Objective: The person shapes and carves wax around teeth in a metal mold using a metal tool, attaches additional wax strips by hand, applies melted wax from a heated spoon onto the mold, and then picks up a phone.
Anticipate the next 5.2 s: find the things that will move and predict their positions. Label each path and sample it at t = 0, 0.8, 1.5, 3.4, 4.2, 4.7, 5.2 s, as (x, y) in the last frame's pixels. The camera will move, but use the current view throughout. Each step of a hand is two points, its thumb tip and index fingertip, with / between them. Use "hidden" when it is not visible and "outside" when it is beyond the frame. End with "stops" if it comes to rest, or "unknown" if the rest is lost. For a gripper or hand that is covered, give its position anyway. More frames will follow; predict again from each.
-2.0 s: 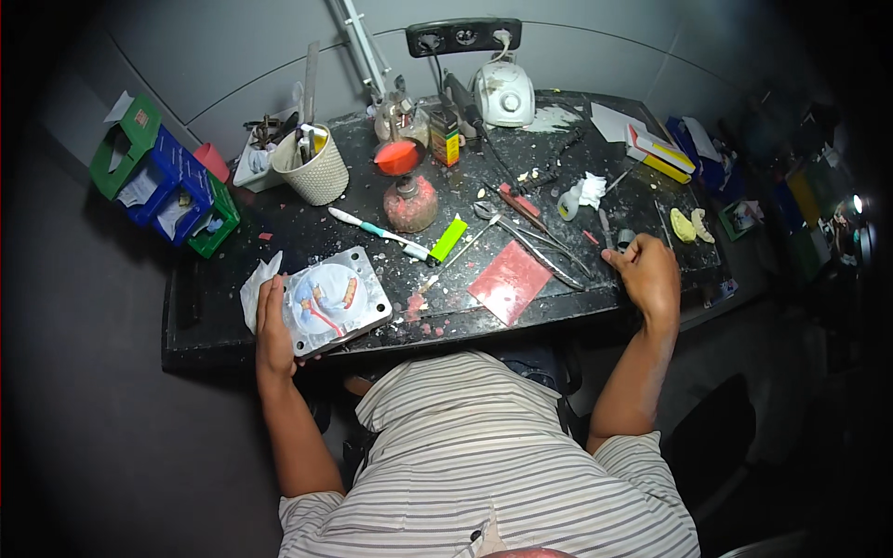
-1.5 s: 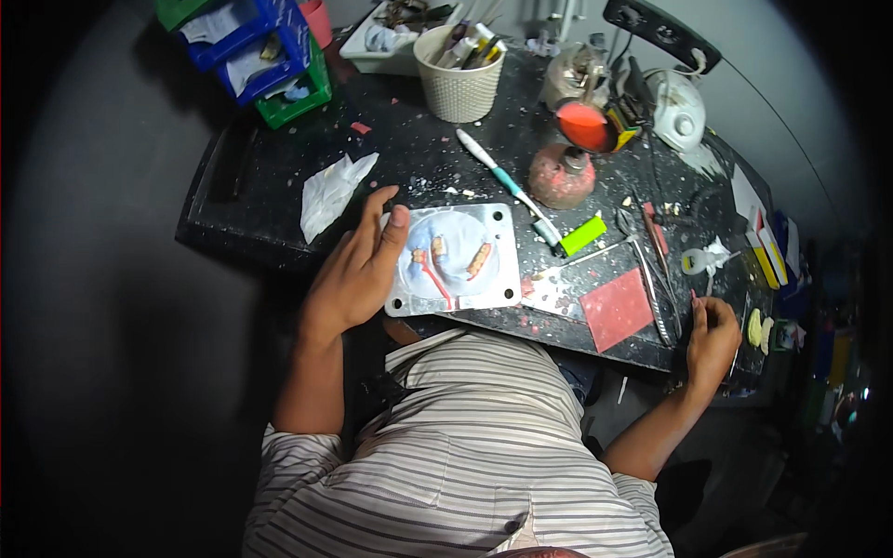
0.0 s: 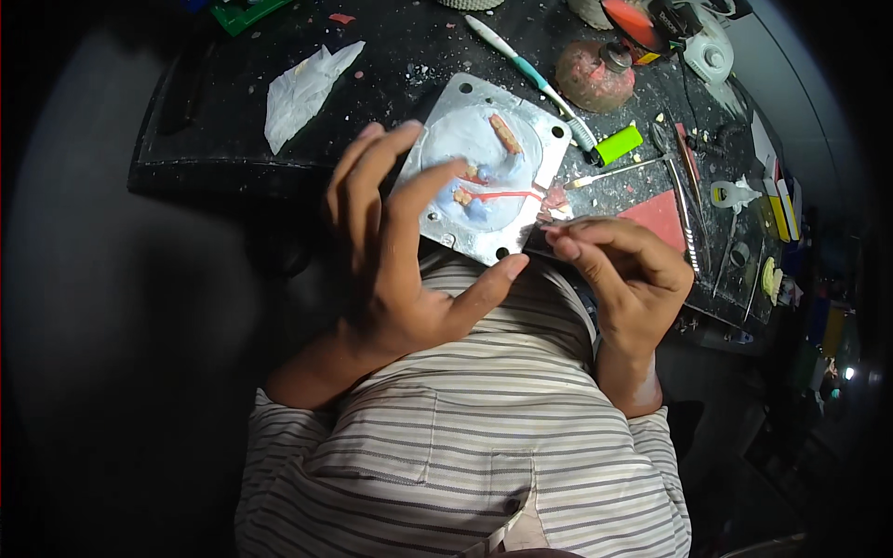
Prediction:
flat steel wax knife: hidden (723, 259) (723, 259) (698, 344) (690, 337) (698, 335) (730, 264)
small pink wax strip: (550, 227) (506, 300) (515, 281) (661, 281) stops
left hand: (515, 271)/(459, 164) (497, 303)/(486, 289) (502, 282)/(497, 271) (652, 280)/(659, 275) (655, 282)/(657, 277) (651, 277)/(657, 271) (651, 280)/(680, 282)
right hand: (566, 248)/(570, 232) (522, 305)/(527, 281) (532, 290)/(544, 262) (673, 308)/(681, 303) (669, 312)/(675, 305) (680, 312)/(682, 305) (732, 275)/(737, 286)

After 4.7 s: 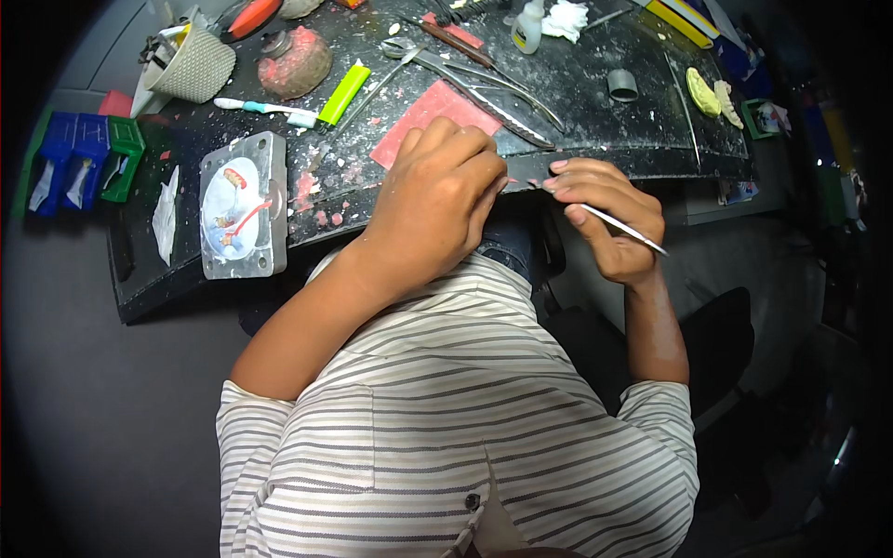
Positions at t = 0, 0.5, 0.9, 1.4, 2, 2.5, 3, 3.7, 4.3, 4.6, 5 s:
square metal denture mold: (241, 206) (241, 206) (241, 206) (248, 207) (246, 211) (253, 207) (267, 200) (279, 205) (279, 193) (278, 199) (278, 201)
flat steel wax knife: (603, 218) (621, 105) (562, 99) (562, 99) (562, 99) (562, 99) (562, 99) (598, 103) (619, 107) stops
small pink wax strip: (509, 180) (425, 197) (315, 240) (269, 201) (247, 217) (256, 212) (267, 210) (278, 210) (275, 185) (273, 185) (268, 189)
left hand: (495, 184)/(495, 174) (419, 196)/(434, 175) (305, 246)/(298, 235) (249, 245)/(191, 165) (234, 234)/(191, 166) (236, 213)/(220, 157) (252, 210)/(246, 150) (264, 216)/(244, 149) (264, 199)/(221, 161) (253, 198)/(221, 160) (252, 203)/(241, 138)
right hand: (570, 203)/(564, 192) (636, 117)/(657, 128) (335, 240)/(324, 210) (291, 193)/(266, 186) (286, 199)/(264, 196) (289, 211)/(271, 200) (290, 209)/(276, 198) (440, 88)/(448, 67) (646, 136)/(656, 130) (634, 138)/(642, 132) (641, 135)/(645, 132)

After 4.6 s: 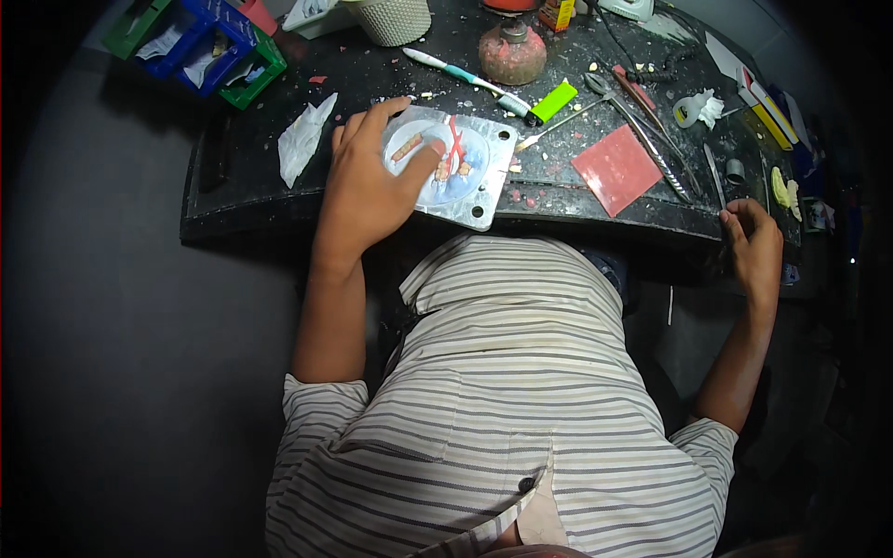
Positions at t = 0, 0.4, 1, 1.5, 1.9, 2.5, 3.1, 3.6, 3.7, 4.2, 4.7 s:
flat steel wax knife: (717, 184) (718, 184) (752, 176) (522, 176) (522, 181) (510, 183) (509, 185) (513, 178) (515, 177) (521, 170) (483, 84)
left hand: (431, 152)/(402, 104) (432, 156)/(437, 92) (442, 144)/(420, 111) (447, 147)/(421, 115) stops
right hand: (727, 211)/(733, 207) (731, 210)/(734, 208) (719, 181)/(719, 171) (490, 160)/(485, 140) (485, 164)/(479, 146) (472, 160)/(470, 143) (472, 157)/(472, 144) (474, 154)/(473, 143) (475, 154)/(473, 143) (481, 149)/(480, 142) (480, 94)/(471, 82)

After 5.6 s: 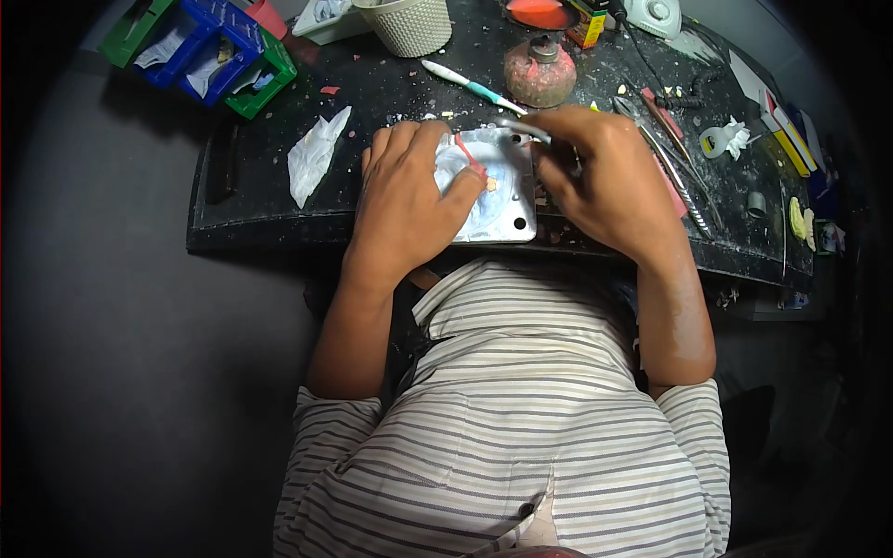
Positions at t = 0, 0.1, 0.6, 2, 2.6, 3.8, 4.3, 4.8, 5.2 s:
square metal denture mold: (480, 184) (480, 185) (479, 188) (483, 196) (465, 199) (471, 199) (470, 198) (469, 199) (459, 202)
flat steel wax knife: (530, 131) (506, 165) (493, 183) (525, 156) (542, 204) (519, 220) (521, 219) (522, 218) (536, 216)
small pink wax strip: (477, 167) (476, 167) (472, 163) (486, 185) (480, 199) stops
left hand: (470, 175)/(446, 134) (468, 177)/(449, 133) (466, 179)/(453, 134) (464, 187)/(471, 136) (458, 199)/(448, 143) (465, 205)/(458, 153) (466, 204)/(461, 153) (463, 201)/(461, 148) (465, 222)/(441, 135)
right hand: (540, 157)/(529, 135) (525, 176)/(504, 150) (521, 191)/(483, 164) (546, 169)/(522, 141) (549, 222)/(552, 198) (537, 255)/(493, 192) (538, 255)/(493, 193) (533, 249)/(496, 196) (538, 249)/(512, 181)

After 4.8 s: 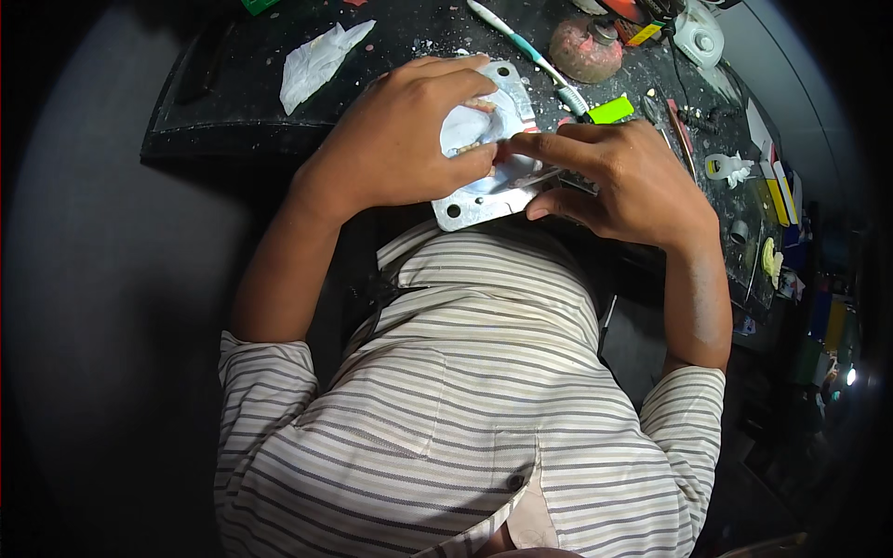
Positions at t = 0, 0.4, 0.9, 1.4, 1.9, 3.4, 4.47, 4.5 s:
square metal denture mold: (484, 144) (478, 143) (468, 138) (463, 131) (473, 140) (467, 2) (469, 11) (469, 12)
flat steel wax knife: (544, 176) (558, 178) (654, 173) (666, 181) stops
thin metal wax spatula: (756, 264) (756, 264) (756, 264) (756, 264) (756, 264) (710, 54) (690, 60) (689, 61)
small pink wax strip: (501, 152) (501, 154) (475, 145) (469, 142) (479, 147) (454, 2) (461, 11) (461, 12)
left hand: (477, 144)/(490, 91) (477, 166)/(480, 71) (454, 198)/(464, 71) (436, 220)/(428, 87) (432, 208)/(380, 53) outside outside outside
right hand: (541, 210)/(517, 147) (545, 212)/(539, 138) (649, 182)/(659, 169) (490, 219)/(553, 58) (461, 248)/(544, 84) (698, 50)/(706, 39) (694, 60)/(703, 50) (692, 59)/(700, 48)

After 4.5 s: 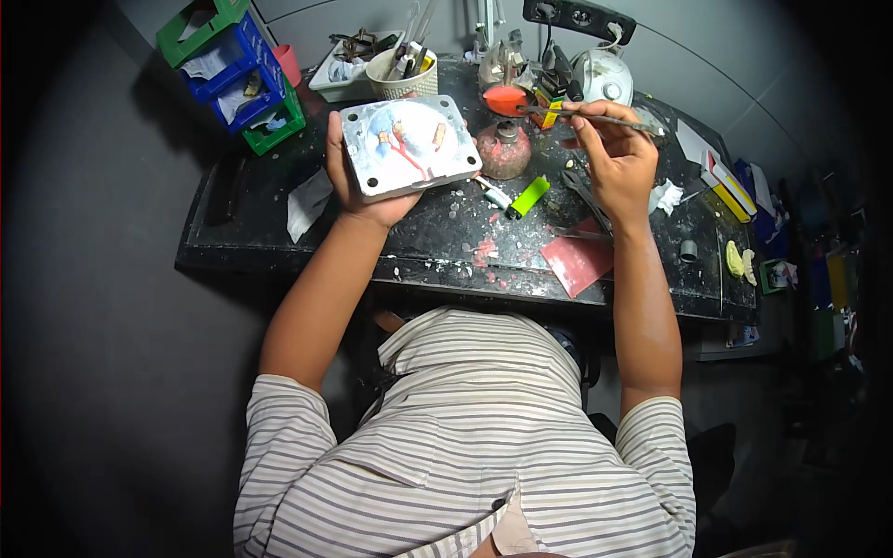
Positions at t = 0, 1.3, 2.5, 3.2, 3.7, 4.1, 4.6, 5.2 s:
square metal denture mold: (409, 146) (412, 148) (427, 151) (427, 150) (422, 149) (417, 146) (413, 149) (396, 133)
thin metal wax spatula: (593, 119) (584, 126) (517, 163) (518, 163) (578, 119) (584, 115) (574, 118) (587, 118)
small pink wax strip: (403, 148) (408, 148) (427, 155) (426, 154) (420, 152) (412, 139) (402, 133) (374, 117)
left hand: (324, 114)/(414, 93) (335, 113)/(419, 98) (360, 110)/(437, 103) (361, 109)/(436, 104) (350, 109)/(425, 98) (330, 121)/(425, 104) (352, 115)/(432, 110) (307, 124)/(418, 108)
right hand: (579, 120)/(583, 106) (565, 130)/(567, 116) (494, 175)/(481, 157) (493, 174)/(485, 156) (558, 123)/(557, 108) (569, 117)/(564, 109) (572, 122)/(568, 109) (584, 121)/(583, 108)

